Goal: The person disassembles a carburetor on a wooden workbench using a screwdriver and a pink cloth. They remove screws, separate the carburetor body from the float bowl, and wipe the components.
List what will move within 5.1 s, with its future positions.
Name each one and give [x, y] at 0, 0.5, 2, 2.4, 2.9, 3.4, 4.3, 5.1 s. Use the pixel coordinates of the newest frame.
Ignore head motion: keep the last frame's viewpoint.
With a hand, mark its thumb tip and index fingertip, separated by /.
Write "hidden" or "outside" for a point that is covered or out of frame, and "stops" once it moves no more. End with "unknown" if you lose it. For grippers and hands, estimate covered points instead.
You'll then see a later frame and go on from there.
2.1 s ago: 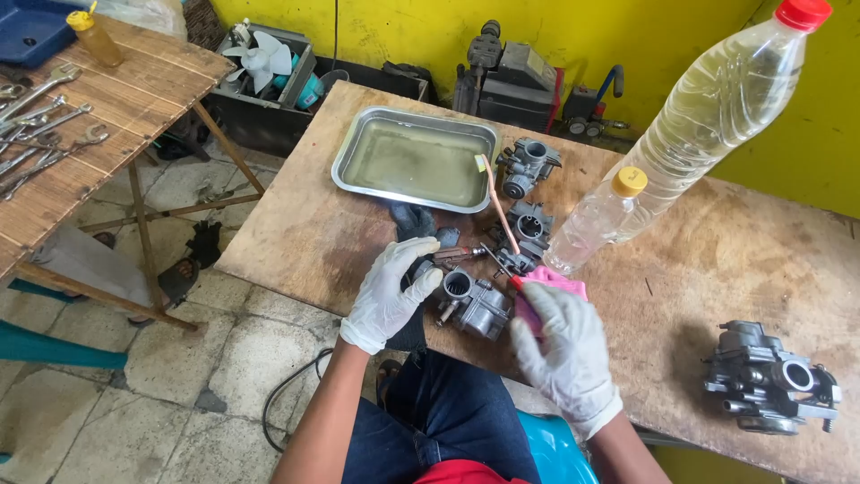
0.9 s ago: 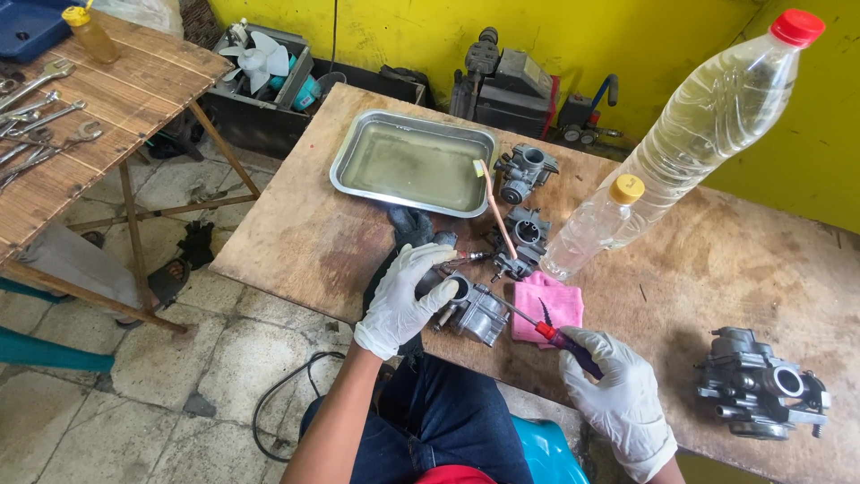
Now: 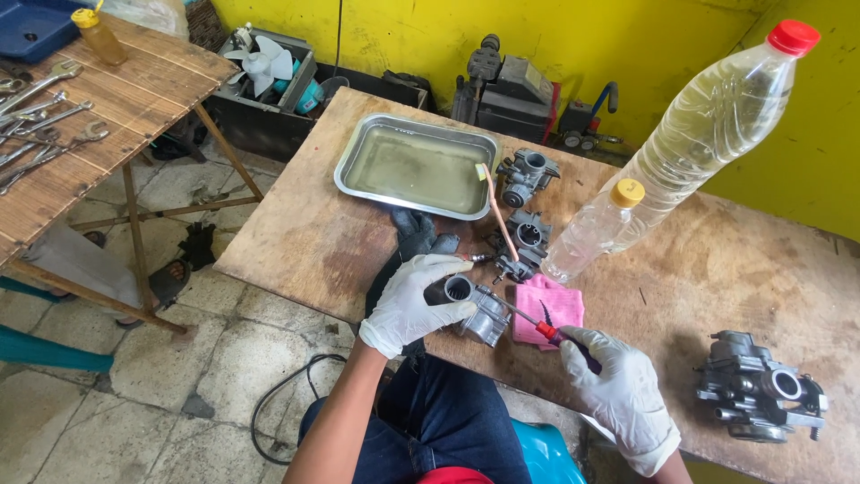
screwdriver with purple and red handle: [547, 331] [546, 308] [537, 298] [543, 301] [553, 299] stops
right hand: [566, 350]/[562, 330] [548, 313]/[549, 303] [525, 296]/[511, 284] [549, 326]/[543, 275] [578, 325]/[581, 286] [609, 304]/[623, 288] [621, 287]/[609, 279] [583, 309]/[576, 294]

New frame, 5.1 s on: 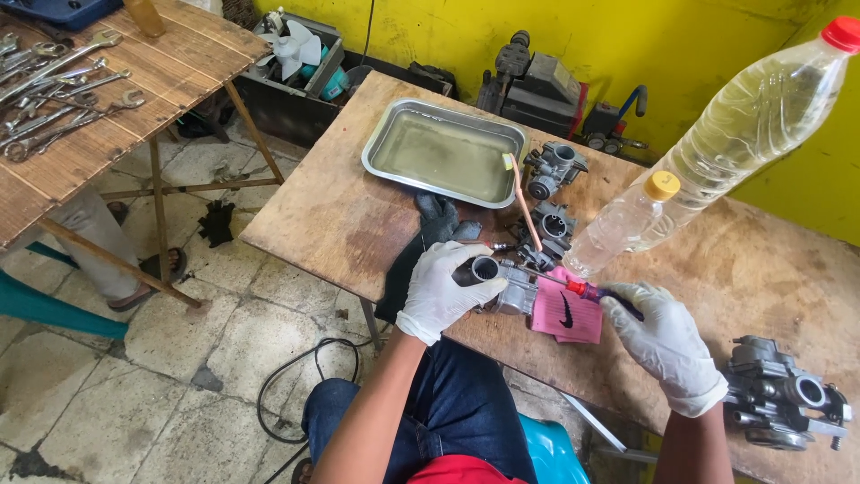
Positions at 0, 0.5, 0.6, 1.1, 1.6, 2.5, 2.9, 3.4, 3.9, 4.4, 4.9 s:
screwdriver with purple and red handle: [578, 288] [576, 288] [577, 290] [524, 262] [519, 257] [514, 254] [516, 252] [523, 222] [527, 199] [593, 324] [565, 344]
left hand: [503, 283]/[490, 254] [505, 284]/[490, 253] [503, 283]/[490, 254] [504, 284]/[492, 254] [504, 284]/[493, 254] [506, 285]/[493, 253] [505, 284]/[493, 253] [503, 285]/[490, 253] [504, 286]/[491, 253] [493, 272]/[487, 252] [490, 267]/[487, 250]
right hand: [607, 304]/[599, 289] [594, 308]/[599, 288] [594, 312]/[599, 293] [516, 278]/[520, 258] [519, 275]/[520, 261] [518, 275]/[522, 260] [520, 274]/[522, 260] [517, 251]/[525, 240] [522, 233]/[520, 198] [608, 352]/[615, 331] [582, 367]/[576, 347]

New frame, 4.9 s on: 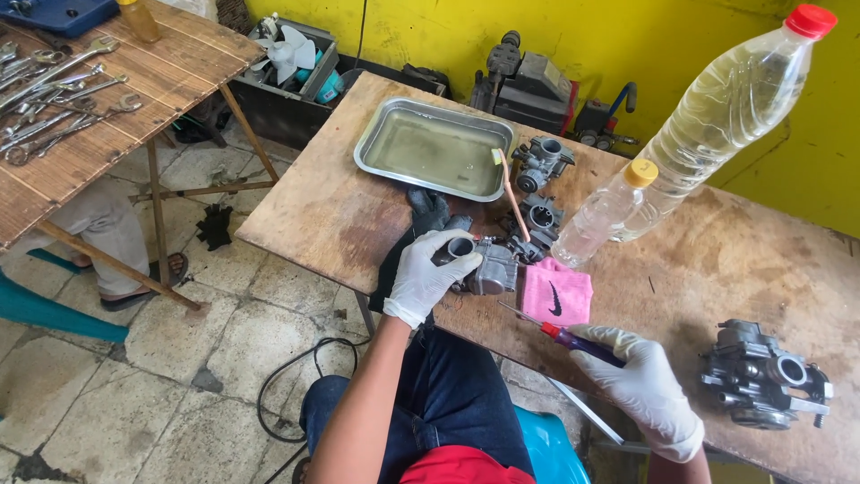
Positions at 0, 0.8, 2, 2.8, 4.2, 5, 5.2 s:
silver carburetor with float bowl: [480, 265] [481, 269] [485, 271] [486, 273] [489, 278] stops
left hand: [477, 258]/[475, 241] [478, 263]/[475, 242] [484, 263]/[478, 248] [508, 244]/[487, 245] [512, 242]/[473, 267] [514, 239]/[473, 260] [508, 223]/[469, 258]
right hand: [568, 352]/[563, 334] [560, 336]/[560, 310] [552, 328]/[550, 330] [559, 322]/[558, 345] [565, 347]/[585, 330] [623, 319]/[610, 312] [607, 333]/[604, 312]

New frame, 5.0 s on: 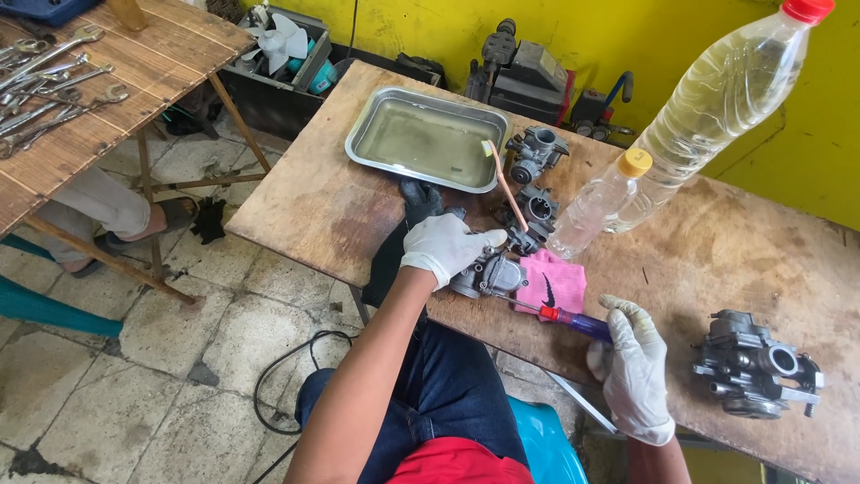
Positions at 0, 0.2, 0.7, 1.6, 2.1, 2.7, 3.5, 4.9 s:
left hand: [507, 230]/[467, 251] [501, 214]/[462, 249] [500, 214]/[460, 258] [498, 213]/[460, 259] [499, 214]/[461, 257] [499, 210]/[463, 253] [501, 215]/[463, 263] [484, 230]/[463, 260]
right hand: [616, 310]/[603, 303] [600, 324]/[598, 303] [576, 341]/[581, 312] [562, 337]/[561, 315] [539, 323]/[546, 310] [531, 312]/[520, 303] [521, 312]/[519, 301] [520, 308]/[520, 301]

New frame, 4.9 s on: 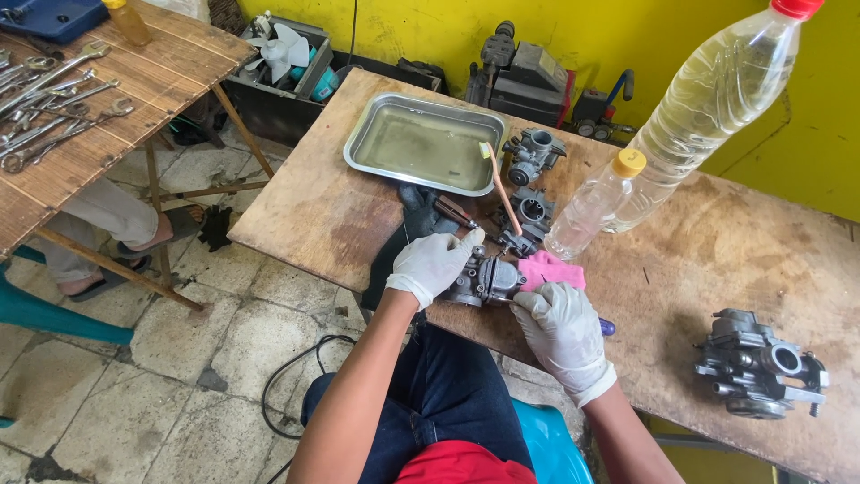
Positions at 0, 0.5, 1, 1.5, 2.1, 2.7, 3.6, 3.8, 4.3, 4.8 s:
screwdriver with purple and red handle: [548, 312] [549, 311] [556, 307] [555, 302] [555, 300] [554, 299] [557, 296] [557, 294] [554, 303] [554, 306]
right hand: [521, 311]/[521, 304] [569, 342]/[578, 289] [609, 323]/[623, 307] [620, 302]/[640, 285] [620, 292]/[622, 280] [597, 310]/[623, 288] [598, 299]/[636, 278] [609, 288]/[642, 268] [603, 300]/[631, 275] [607, 314]/[625, 286]

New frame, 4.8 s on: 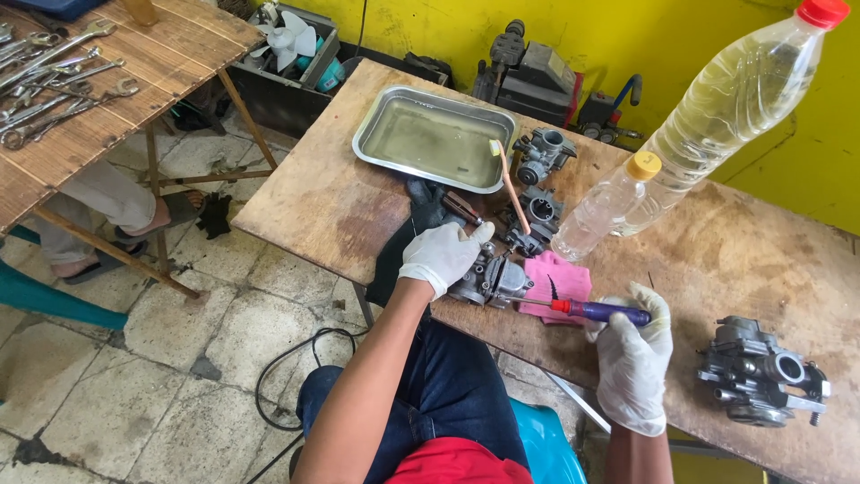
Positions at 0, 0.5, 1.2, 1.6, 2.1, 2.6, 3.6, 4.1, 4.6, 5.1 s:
right hand: [615, 316]/[633, 290] [611, 322]/[628, 299] [613, 331]/[643, 296] [624, 311]/[643, 301] [628, 303]/[628, 305] [621, 304]/[627, 302] [608, 316]/[634, 306] [619, 310]/[630, 304] [605, 316]/[644, 301] [630, 313]/[654, 301]

